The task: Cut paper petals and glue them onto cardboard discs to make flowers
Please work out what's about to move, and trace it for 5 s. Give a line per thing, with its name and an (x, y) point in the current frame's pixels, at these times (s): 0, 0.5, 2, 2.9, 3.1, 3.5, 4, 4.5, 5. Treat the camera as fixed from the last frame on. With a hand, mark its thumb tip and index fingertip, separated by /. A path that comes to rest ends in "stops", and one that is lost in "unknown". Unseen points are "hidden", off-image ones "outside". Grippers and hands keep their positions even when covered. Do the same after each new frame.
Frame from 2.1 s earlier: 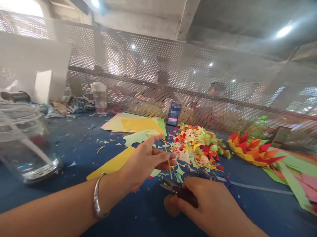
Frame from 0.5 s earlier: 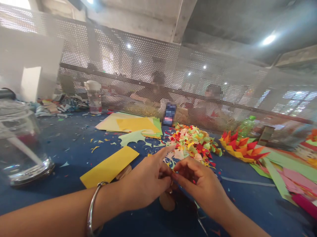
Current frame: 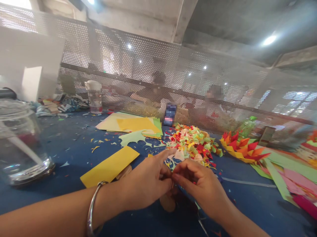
left hand: (171, 184)/(177, 152) (171, 186)/(178, 154) (181, 184)/(182, 157) (178, 185)/(181, 157) (181, 176)/(177, 154) (180, 172)/(175, 154) (175, 177)/(178, 150) (180, 174)/(175, 151) (181, 180)/(178, 158)
right hand: (173, 175)/(175, 177) (173, 175)/(176, 181) (177, 168)/(177, 177) (179, 164)/(183, 177) (183, 160)/(183, 174) (178, 166)/(177, 174) (177, 168)/(177, 174) (177, 169)/(176, 174) (175, 170)/(175, 176)

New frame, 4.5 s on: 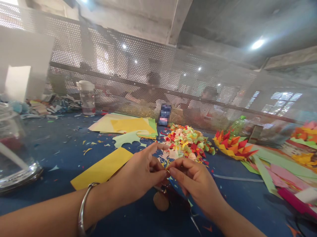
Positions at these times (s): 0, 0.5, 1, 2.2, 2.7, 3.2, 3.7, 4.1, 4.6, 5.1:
left hand: (172, 173)/(168, 151) (174, 179)/(171, 158) (175, 181)/(173, 163) (173, 179)/(171, 157) (175, 181)/(170, 162) (169, 186)/(169, 162) (174, 180)/(169, 164) (173, 178)/(167, 160) (159, 156)/(159, 149) (176, 174)/(169, 162)

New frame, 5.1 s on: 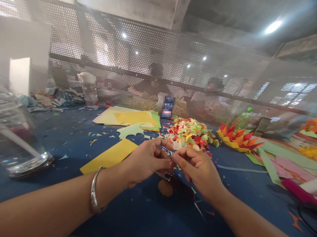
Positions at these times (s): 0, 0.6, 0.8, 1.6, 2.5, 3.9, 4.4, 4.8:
left hand: (180, 163)/(173, 152) (173, 153)/(168, 143) (173, 149)/(167, 140) (173, 151)/(168, 139) (171, 151)/(168, 139) (171, 144)/(170, 157) (173, 161)/(169, 164) (169, 160)/(172, 160)
right hand: (174, 154)/(173, 162) (181, 174)/(180, 177) (184, 176)/(182, 178) (183, 177)/(181, 180) (184, 182)/(181, 184) (183, 166)/(183, 168) (183, 169)/(183, 172) (181, 168)/(181, 170)

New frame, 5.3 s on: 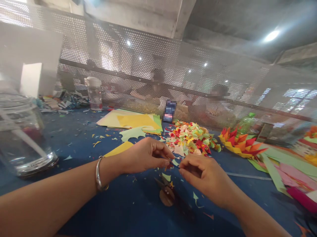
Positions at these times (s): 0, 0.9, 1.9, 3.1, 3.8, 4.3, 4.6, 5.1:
left hand: (172, 165)/(175, 161) (172, 166)/(174, 161) (170, 170)/(174, 163) (164, 173)/(174, 159) (163, 165)/(168, 156) (165, 153)/(164, 145) (172, 164)/(171, 148) (175, 174)/(173, 144)
right hand: (182, 171)/(183, 177) (180, 173)/(181, 177) (178, 175)/(179, 183) (178, 179)/(179, 184) (177, 174)/(180, 180) (179, 175)/(182, 180) (177, 167)/(178, 173) (175, 169)/(173, 169)

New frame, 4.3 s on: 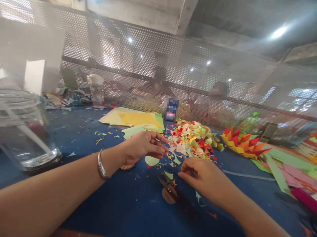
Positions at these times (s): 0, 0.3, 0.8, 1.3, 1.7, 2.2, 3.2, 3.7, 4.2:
thin yellow paper strip: hidden hidden hidden hidden hidden (174, 164) (174, 161) (172, 152) hidden
left hand: (168, 151)/(167, 144) (176, 163)/(174, 146) (178, 172)/(176, 143) (178, 176)/(177, 145) (178, 174)/(177, 147) (178, 171)/(177, 148) (179, 166)/(175, 149) (176, 153)/(172, 146) (168, 147)/(168, 143)
right hand: (182, 173)/(184, 178) (180, 165)/(181, 171) (178, 167)/(176, 168) (177, 170)/(174, 171) (178, 168)/(176, 171) (179, 167)/(177, 170) (180, 164)/(178, 165) (179, 165)/(180, 171) (186, 179)/(183, 181)

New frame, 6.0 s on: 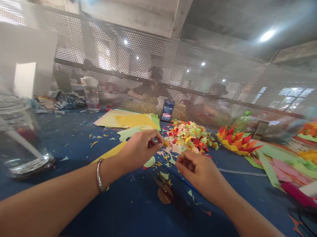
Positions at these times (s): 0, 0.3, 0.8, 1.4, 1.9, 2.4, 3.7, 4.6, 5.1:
small yellow paper circle: (164, 152) (174, 153) (176, 155) (176, 153) (176, 153) (178, 155) (177, 159) (174, 161) (172, 161)
left hand: (162, 146)/(161, 146) (169, 160)/(171, 162) (173, 159)/(174, 159) (172, 157)/(171, 157) (171, 156)/(173, 157) (172, 160)/(175, 160) (176, 161)/(172, 154) (173, 164)/(174, 156) (165, 161)/(176, 156)
right hand: (178, 165)/(179, 170) (176, 161)/(177, 163) (175, 161)/(176, 162) (175, 159)/(176, 162) (175, 159)/(176, 163) (178, 158)/(177, 161) (178, 161)/(177, 163) (179, 164)/(177, 167) (177, 165)/(173, 167)

